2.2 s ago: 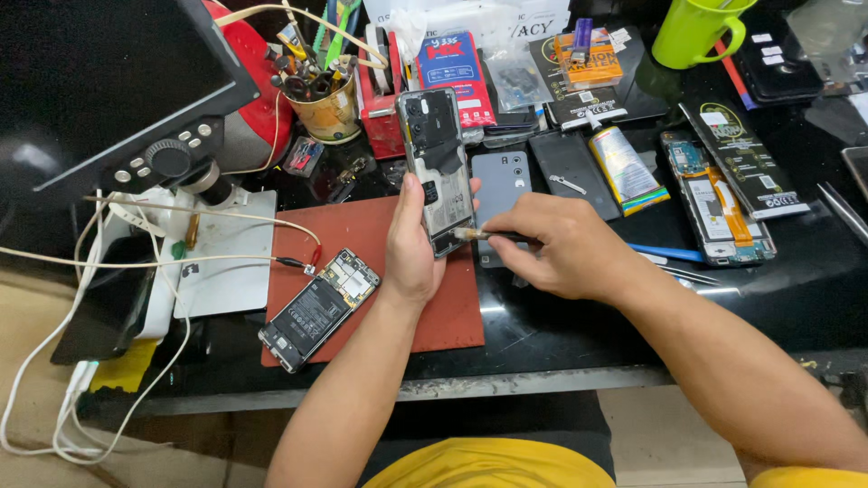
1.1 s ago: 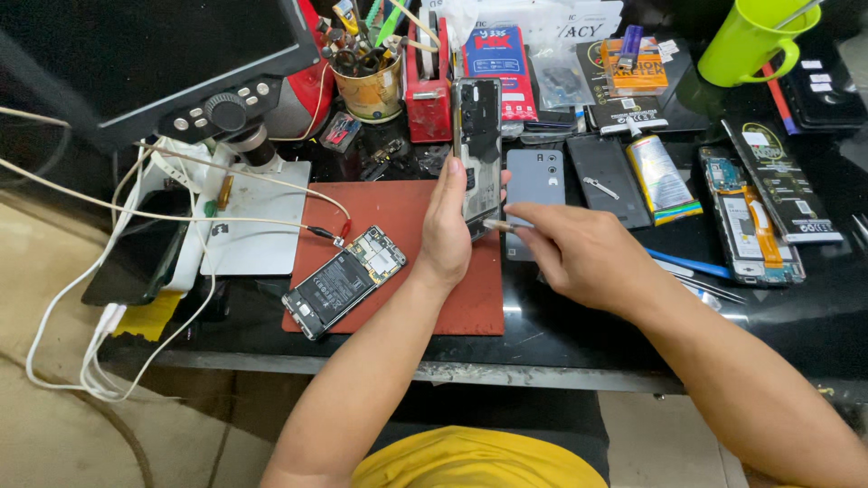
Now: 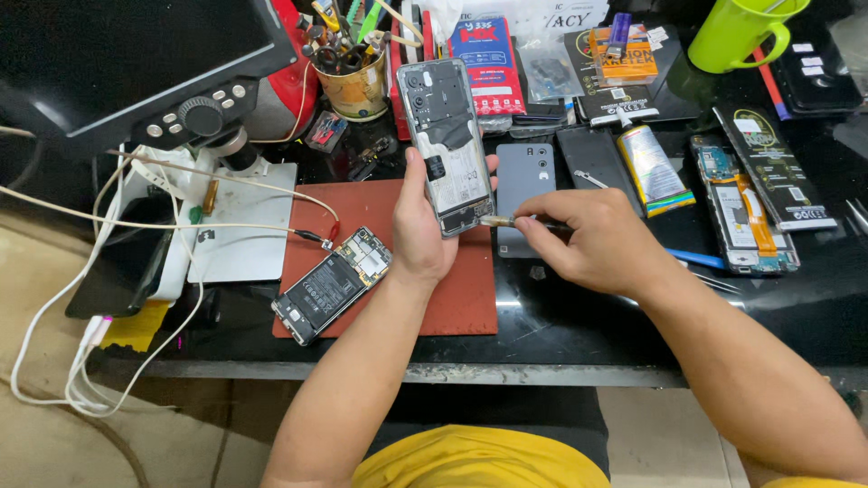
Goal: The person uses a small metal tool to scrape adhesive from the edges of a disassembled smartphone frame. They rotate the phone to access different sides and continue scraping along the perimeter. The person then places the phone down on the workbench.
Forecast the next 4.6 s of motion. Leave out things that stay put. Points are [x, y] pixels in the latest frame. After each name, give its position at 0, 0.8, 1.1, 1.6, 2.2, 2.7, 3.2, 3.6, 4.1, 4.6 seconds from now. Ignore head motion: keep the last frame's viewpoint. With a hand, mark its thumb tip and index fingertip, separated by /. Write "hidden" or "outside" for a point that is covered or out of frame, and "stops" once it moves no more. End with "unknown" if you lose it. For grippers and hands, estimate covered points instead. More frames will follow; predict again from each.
smartphone frame with exposed silver and black interior: [446, 145] [458, 143] [454, 141] [453, 143] [447, 141] [442, 142] [450, 142] [459, 142] [466, 140] [454, 140]
left hand: [414, 150]/[449, 123] [430, 161]/[451, 127] [426, 163]/[447, 131] [426, 159]/[449, 129] [418, 157]/[446, 131] [410, 151]/[442, 122] [421, 159]/[451, 125] [428, 161]/[460, 127] [437, 165]/[465, 129] [425, 160]/[454, 128]
right hand: [528, 221]/[512, 216] [525, 222]/[508, 201] [522, 224]/[507, 207] [521, 222]/[511, 204] [521, 219]/[500, 205] [529, 209]/[521, 198] [530, 213]/[523, 198] [532, 215]/[521, 202] [522, 216]/[511, 203] [532, 208]/[513, 189]

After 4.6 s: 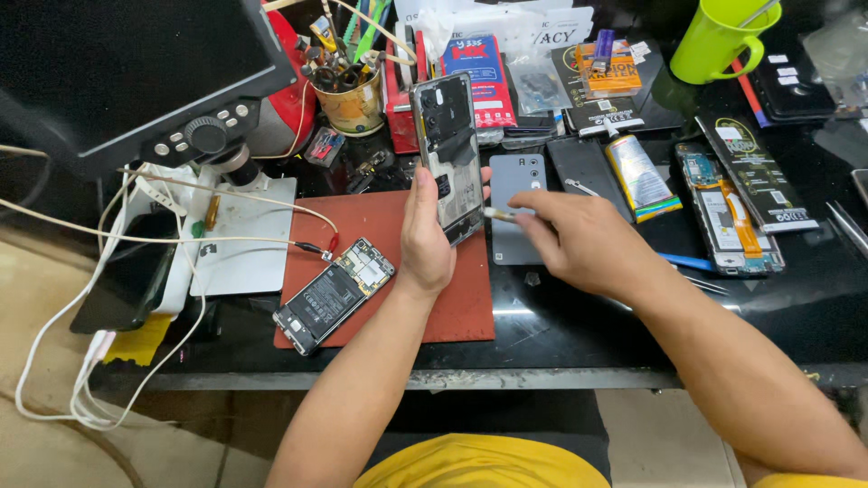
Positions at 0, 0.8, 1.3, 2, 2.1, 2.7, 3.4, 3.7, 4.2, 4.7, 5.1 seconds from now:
smartphone frame with exposed silver and black interior: [449, 155] [444, 156] [442, 157] [430, 157] [432, 156] [442, 155] [437, 156] [437, 157] [431, 156] [434, 157] [446, 158]
small metal scraping tool with dark handle: [526, 220] [523, 221] [524, 221] [532, 225] [531, 225] [518, 230] [521, 230] [521, 228] [524, 225] [517, 232] [514, 236]
left hand: [421, 175]/[448, 143] [416, 173]/[443, 143] [414, 173]/[441, 143] [397, 162]/[426, 134] [402, 165]/[431, 135] [417, 176]/[442, 144] [408, 175]/[430, 143] [408, 177]/[430, 144] [399, 163]/[433, 138] [401, 164]/[433, 134] [415, 171]/[453, 142]
right hand: [525, 218]/[507, 200] [527, 216]/[511, 205] [520, 227]/[508, 204] [528, 222]/[521, 215] [527, 225]/[518, 214] [519, 227]/[508, 207] [513, 236]/[503, 205] [516, 239]/[503, 202] [520, 225]/[507, 215] [515, 232]/[500, 224] [509, 238]/[494, 227]

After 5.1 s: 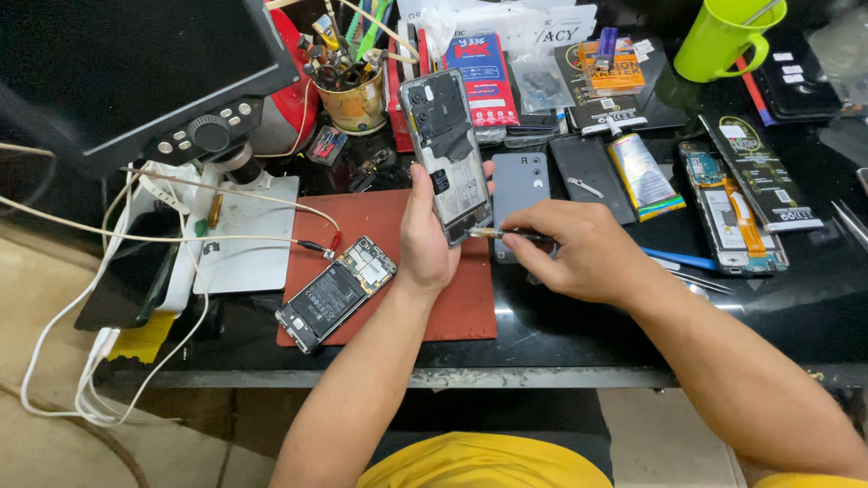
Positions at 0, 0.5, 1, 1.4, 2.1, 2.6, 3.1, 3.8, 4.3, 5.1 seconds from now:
smartphone frame with exposed silver and black interior: [448, 156] [457, 154] [451, 156] [448, 156] [451, 158] [451, 158] [453, 161] [444, 159] [430, 157] [439, 158]
small metal scraping tool with dark handle: [515, 235] [510, 240] [513, 241] [507, 237] [506, 239] [508, 242] [511, 242] [511, 238] [536, 214] [660, 332]
left hand: [417, 170]/[455, 140] [433, 179]/[458, 146] [428, 176]/[454, 146] [428, 176]/[451, 147] [423, 177]/[451, 149] [421, 175]/[453, 150] [423, 178]/[462, 155] [409, 168]/[457, 140] [399, 169]/[440, 138] [409, 175]/[458, 141]
right hand: [511, 236]/[496, 225] [504, 241]/[490, 230] [500, 249]/[490, 214] [515, 231]/[498, 215] [510, 236]/[492, 222] [505, 247]/[494, 220] [508, 246]/[493, 224] [518, 240]/[502, 230] [542, 214]/[531, 206] [652, 337]/[647, 337]

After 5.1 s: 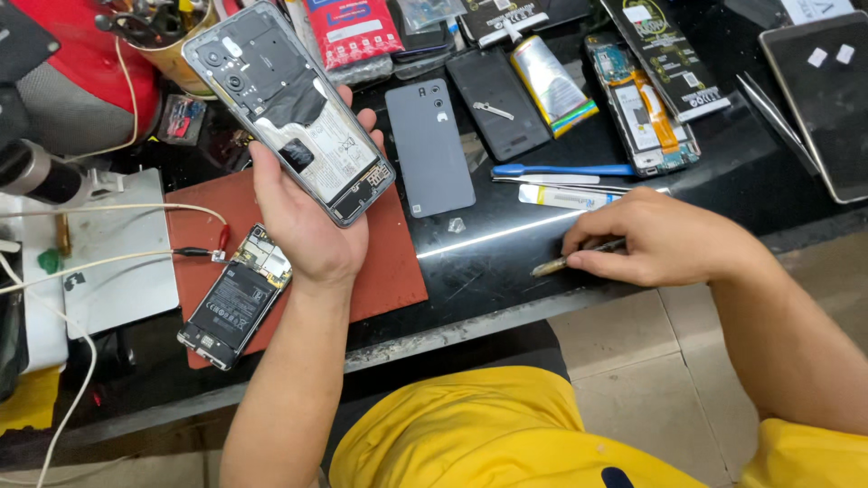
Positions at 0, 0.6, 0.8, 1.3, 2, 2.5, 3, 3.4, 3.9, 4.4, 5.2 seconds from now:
smartphone frame with exposed silver and black interior: [292, 115] [324, 116] [338, 115] [336, 116] [343, 117] [345, 120] [345, 118] [343, 119] [344, 120] [337, 121] [335, 120]
small metal scraping tool with dark handle: [580, 255] [424, 154] [409, 207] [409, 209] [414, 206] [418, 207] [415, 205] [414, 208] [412, 205] [417, 208] [414, 213]
left hand: [257, 147]/[312, 88] [288, 138]/[310, 93] [295, 140]/[320, 95] [297, 148]/[320, 95] [303, 150]/[322, 97] [306, 147]/[324, 94] [306, 148]/[328, 95] [303, 146]/[326, 93] [303, 146]/[326, 93] [283, 144]/[319, 90] [285, 144]/[317, 90]
right hand: [573, 262]/[570, 262] [414, 164]/[402, 148] [412, 209]/[396, 199] [407, 208]/[394, 200] [424, 195]/[396, 181] [406, 222]/[390, 187] [417, 204]/[391, 190] [408, 221]/[387, 189] [416, 206]/[390, 192] [418, 209]/[396, 200] [413, 212]/[395, 203]

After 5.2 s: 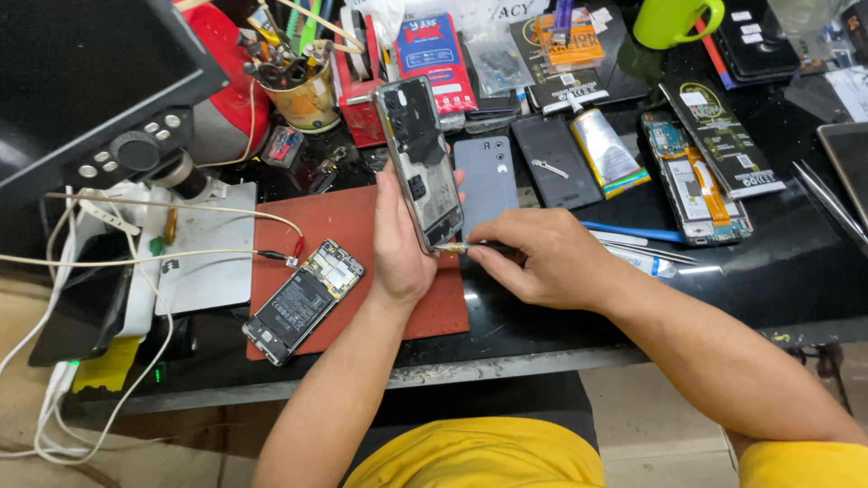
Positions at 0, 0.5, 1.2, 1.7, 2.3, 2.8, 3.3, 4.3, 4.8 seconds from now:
smartphone frame with exposed silver and black interior: [420, 163] [426, 165] [423, 167] [421, 166] [421, 164] [418, 163] [411, 162] [403, 164] [405, 167]
left hand: [379, 177]/[409, 138] [387, 181]/[416, 142] [385, 182]/[410, 140] [383, 182]/[405, 144] [383, 180]/[406, 140] [381, 179]/[408, 140] [368, 174]/[402, 138] stops
right hand: [477, 248]/[463, 239] [476, 256]/[464, 240] [482, 251]/[465, 230] [466, 265]/[453, 232] [470, 265]/[453, 231] [469, 255]/[448, 235] [483, 240]/[462, 221] [500, 197]/[490, 184] [495, 200]/[503, 204]

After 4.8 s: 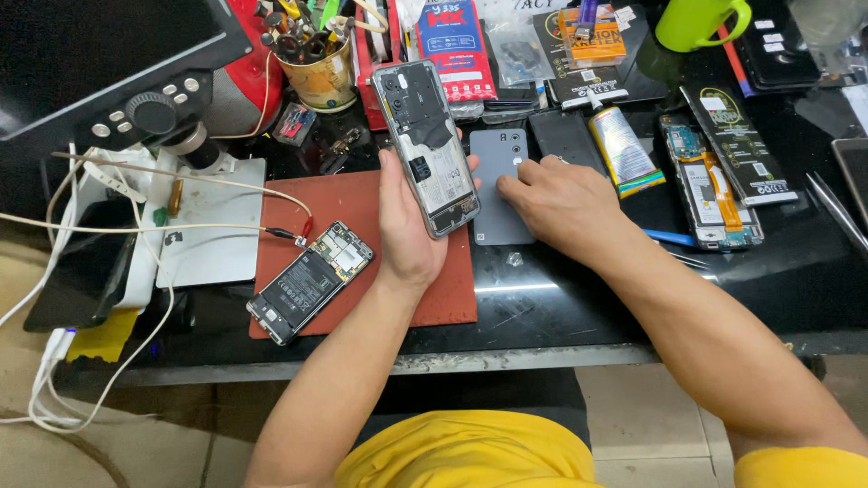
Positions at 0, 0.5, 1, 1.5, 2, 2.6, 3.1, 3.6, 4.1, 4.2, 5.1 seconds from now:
smartphone frame with exposed silver and black interior: [426, 148] [426, 148] [464, 155] [489, 170] stops
left hand: [383, 152]/[420, 120] [384, 154]/[421, 122] [436, 166]/[454, 131] [460, 180]/[478, 141] [474, 181]/[490, 144] [469, 176]/[488, 139] [462, 176]/[487, 142] [453, 172]/[485, 141] [459, 173]/[482, 138] [459, 173]/[481, 138] [469, 176]/[488, 140]
right hand: [512, 188]/[519, 194] [508, 186]/[521, 186] [529, 181]/[533, 137] [556, 164]/[551, 154] [547, 174]/[549, 148] [539, 177]/[546, 139] [538, 181]/[533, 157] [539, 164]/[537, 147] [551, 161]/[547, 154] [551, 161]/[547, 154] [553, 165]/[552, 129]

